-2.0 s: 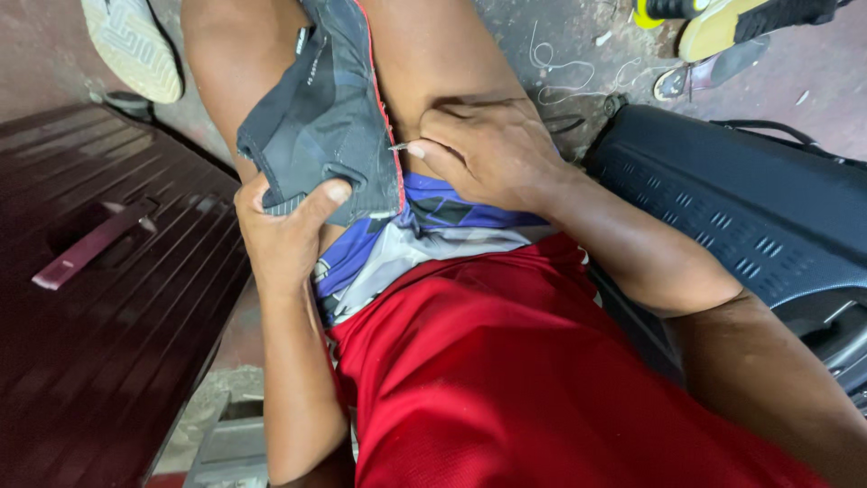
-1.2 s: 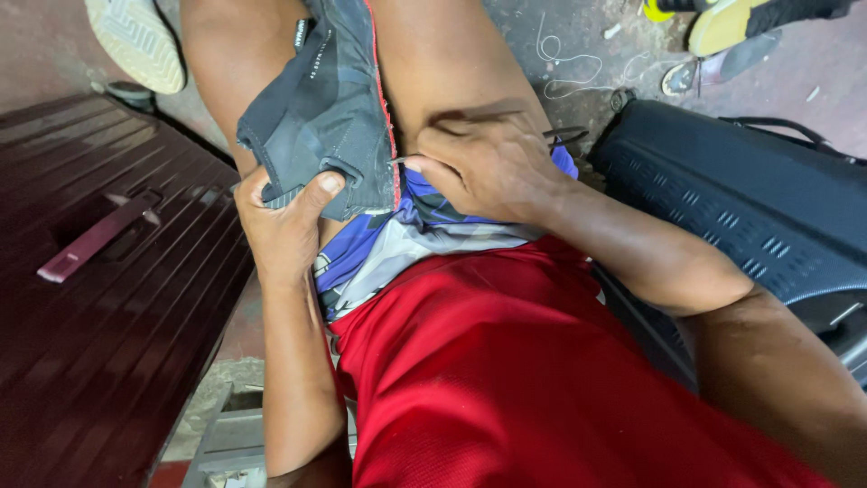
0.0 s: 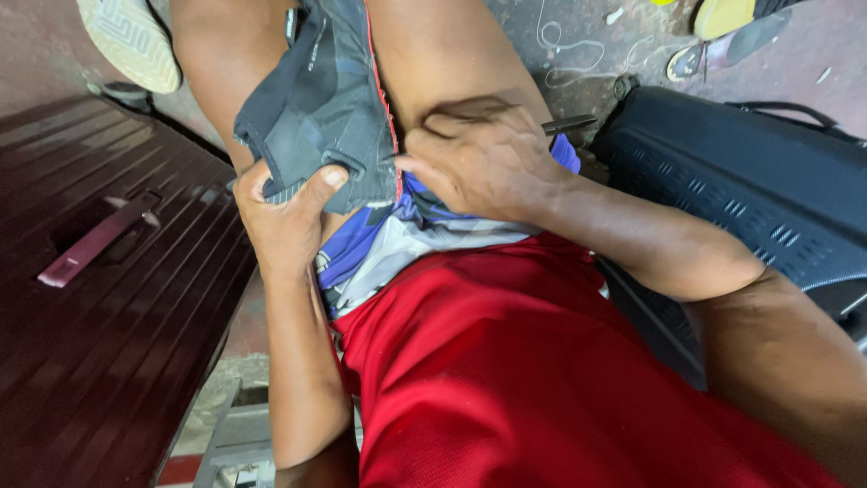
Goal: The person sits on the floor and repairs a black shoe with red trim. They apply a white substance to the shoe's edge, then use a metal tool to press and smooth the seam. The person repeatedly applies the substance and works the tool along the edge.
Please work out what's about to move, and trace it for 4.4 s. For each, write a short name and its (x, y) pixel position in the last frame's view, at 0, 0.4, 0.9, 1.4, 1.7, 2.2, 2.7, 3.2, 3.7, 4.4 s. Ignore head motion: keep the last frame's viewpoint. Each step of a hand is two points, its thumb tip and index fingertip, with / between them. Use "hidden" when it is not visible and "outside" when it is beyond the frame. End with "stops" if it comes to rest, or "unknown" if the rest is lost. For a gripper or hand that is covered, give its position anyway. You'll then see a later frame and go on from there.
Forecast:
black shoe with red trim: (324, 111) (322, 110) (320, 108) (324, 106) (321, 104) (324, 107) (323, 104) (311, 104) (324, 92) (332, 90)
long thin metal tool: (488, 141) (486, 147) (485, 141) (484, 151) (482, 164) (480, 160) (481, 154) (473, 149) (488, 146) (495, 142)
left hand: (340, 169)/(324, 161) (331, 164)/(319, 156) (329, 158)/(318, 153) (331, 151)/(323, 145) (330, 145)/(321, 143) (329, 146)/(320, 142) (327, 143)/(318, 140) (315, 128)/(302, 117) (343, 108)/(332, 100) (346, 110)/(334, 102)
right hand: (400, 174)/(432, 160) (397, 174)/(432, 160) (398, 169)/(427, 155) (406, 172)/(427, 158) (401, 185)/(432, 171) (393, 174)/(423, 161) (396, 175)/(430, 165) (412, 160)/(413, 141) (402, 195)/(432, 143) (401, 181)/(424, 149)

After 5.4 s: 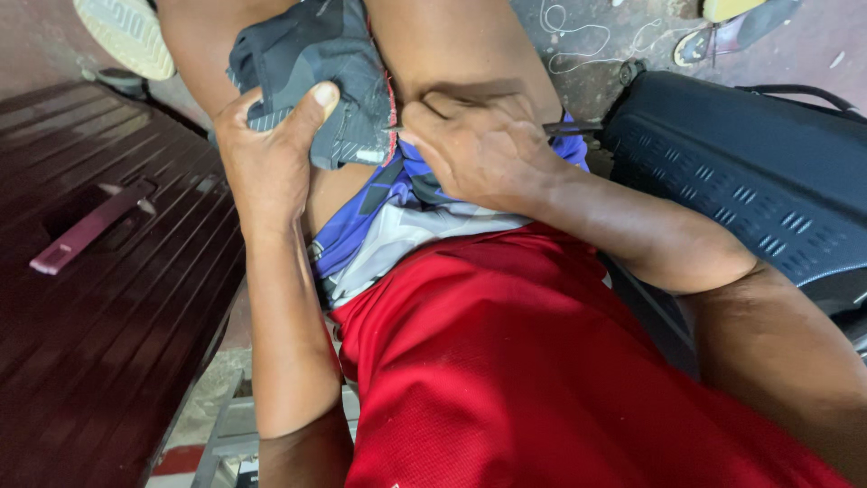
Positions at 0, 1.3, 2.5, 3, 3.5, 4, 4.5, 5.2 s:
black shoe with red trim: (317, 75) (324, 74) (327, 78) (321, 73) (317, 83) (313, 89) (316, 91) (317, 99)
long thin metal tool: (490, 129) (493, 147) (493, 136) (491, 141) (490, 145) (481, 140) (482, 134) (479, 126)
left hand: (328, 93)/(314, 91) (334, 94)/(310, 70) (337, 100)/(317, 84) (331, 91)/(319, 85) (321, 113)/(303, 107) (328, 143)/(307, 140) (333, 146)/(313, 142) (313, 173)/(310, 164)

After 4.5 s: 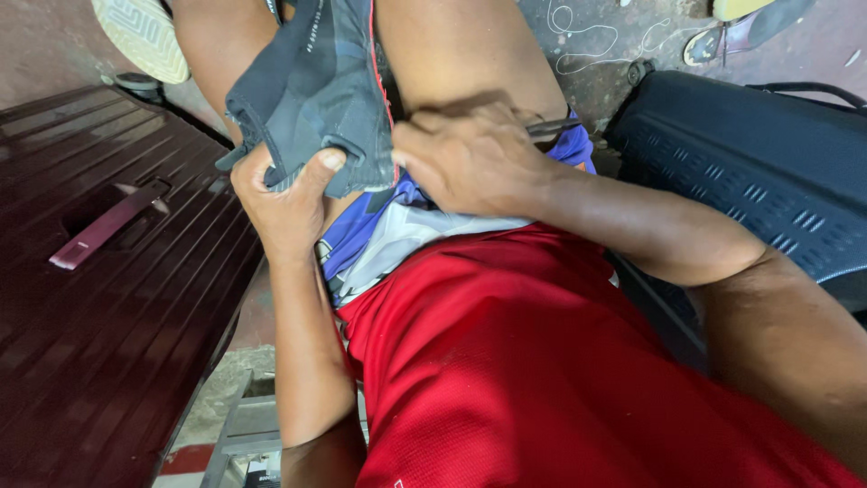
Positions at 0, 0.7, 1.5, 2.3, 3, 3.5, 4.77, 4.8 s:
black shoe with red trim: (321, 95) (322, 103) (322, 100) (320, 103) (324, 98) (318, 97) (300, 107) (300, 108)
long thin metal tool: (485, 137) (482, 130) (486, 140) (492, 156) (488, 137) (491, 159) (458, 121) (458, 121)
left hand: (338, 149)/(318, 145) (318, 175)/(316, 166) (322, 162)/(316, 155) (315, 152)/(315, 149) (319, 148)/(315, 142) (306, 144)/(308, 138) (310, 154)/(287, 118) (311, 154)/(288, 119)
right hand: (396, 161)/(409, 147) (405, 148)/(419, 137) (400, 172)/(413, 158) (400, 180)/(416, 164) (401, 170)/(411, 154) (404, 185)/(423, 175) (366, 206)/(391, 163) (367, 207)/(391, 164)

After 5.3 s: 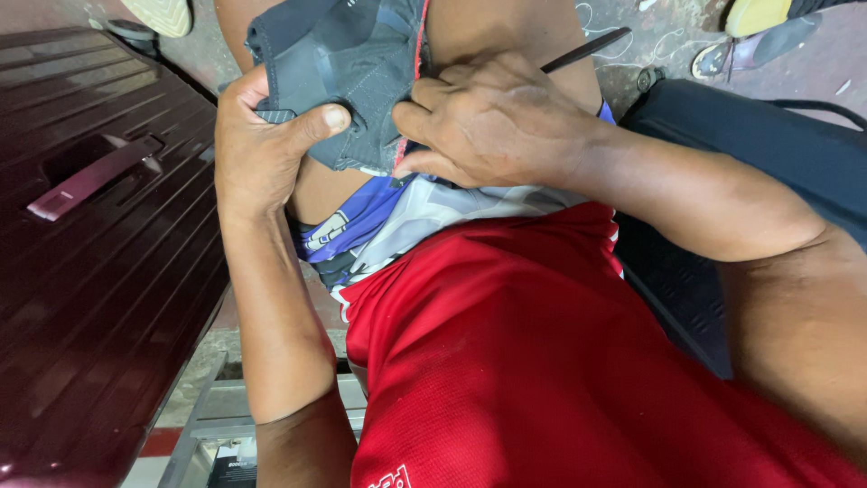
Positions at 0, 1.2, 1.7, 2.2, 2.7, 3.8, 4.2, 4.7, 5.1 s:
black shoe with red trim: (344, 68) (342, 72) (345, 70) (348, 72) (345, 74) (339, 72) (356, 100) (347, 100) (342, 107)
long thin metal tool: (515, 83) (512, 80) (514, 78) (515, 84) (512, 85) (506, 88) (512, 138) (516, 142) (512, 134)
left hand: (347, 117)/(328, 76) (350, 117)/(332, 80) (348, 109)/(334, 72) (354, 106)/(344, 76) (348, 100)/(338, 71) (331, 92)/(323, 58) (352, 167)/(349, 112) (363, 155)/(351, 136) (354, 171)/(336, 137)
right hand: (402, 176)/(429, 127) (401, 181)/(425, 135) (402, 175)/(427, 126) (403, 174)/(435, 130) (407, 177)/(429, 123) (408, 170)/(429, 121) (421, 201)/(438, 141) (418, 205)/(443, 160) (425, 206)/(448, 158)

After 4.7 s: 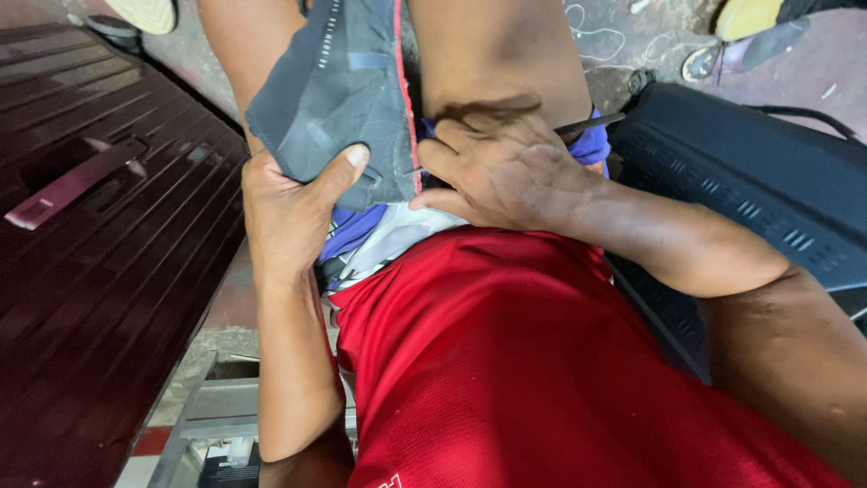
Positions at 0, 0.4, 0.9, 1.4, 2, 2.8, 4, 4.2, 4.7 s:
black shoe with red trim: (341, 98) (337, 107) (332, 140) (334, 139) (216, 113) (158, 127) (370, 51) (365, 35) (365, 35)
long thin metal tool: (515, 144) (511, 136) (487, 134) (487, 121) hidden hidden hidden hidden hidden
small white cotton wad: hidden hidden hidden hidden hidden hidden (560, 25) (515, 121) (504, 129)
left hand: (358, 155)/(346, 135) (349, 171)/(330, 135) (338, 231)/(307, 171) (330, 229)/(304, 176) (266, 223)/(236, 172) (244, 169)/(199, 131) (364, 151)/(348, 125) (466, 167)/(459, 129) (504, 141)/(506, 126)
right hand: (415, 207)/(440, 160) (422, 209)/(446, 159) (414, 169)/(416, 154) (407, 173)/(404, 156) outside (512, 38)/(519, 21) (551, 33)/(558, 30) (532, 124)/(533, 117) (518, 124)/(524, 115)

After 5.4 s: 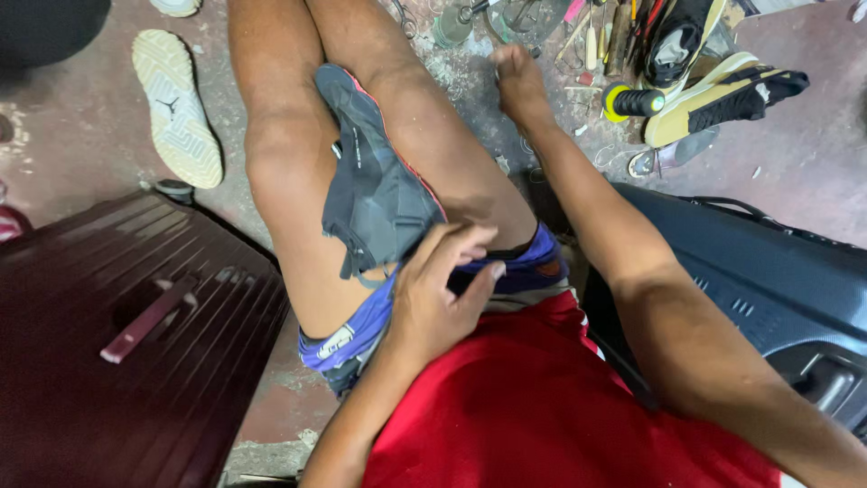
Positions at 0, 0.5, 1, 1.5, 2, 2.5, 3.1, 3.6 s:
small white cotton wad: hidden hidden hidden (679, 134) (609, 173) (596, 167) (641, 141) (648, 143)
clear glass bottle with green label: (454, 24) (454, 24) (515, 45) (609, 134) (562, 146) (568, 141) (585, 159) (604, 183)
left hand: (498, 266)/(487, 229) (464, 221)/(450, 183) (503, 152)/(478, 78) (626, 167)/(617, 91) (589, 175)/(563, 110) (588, 167)/(567, 105) (597, 190)/(588, 127) (619, 224)/(587, 170)
right hand: (498, 52)/(494, 56) (452, 25)/(472, 25) (545, 34)/(561, 4) (678, 138)/(676, 115) (619, 168)/(625, 165) (598, 171)/(592, 155) (648, 148)/(654, 133) (655, 145)/(650, 132)

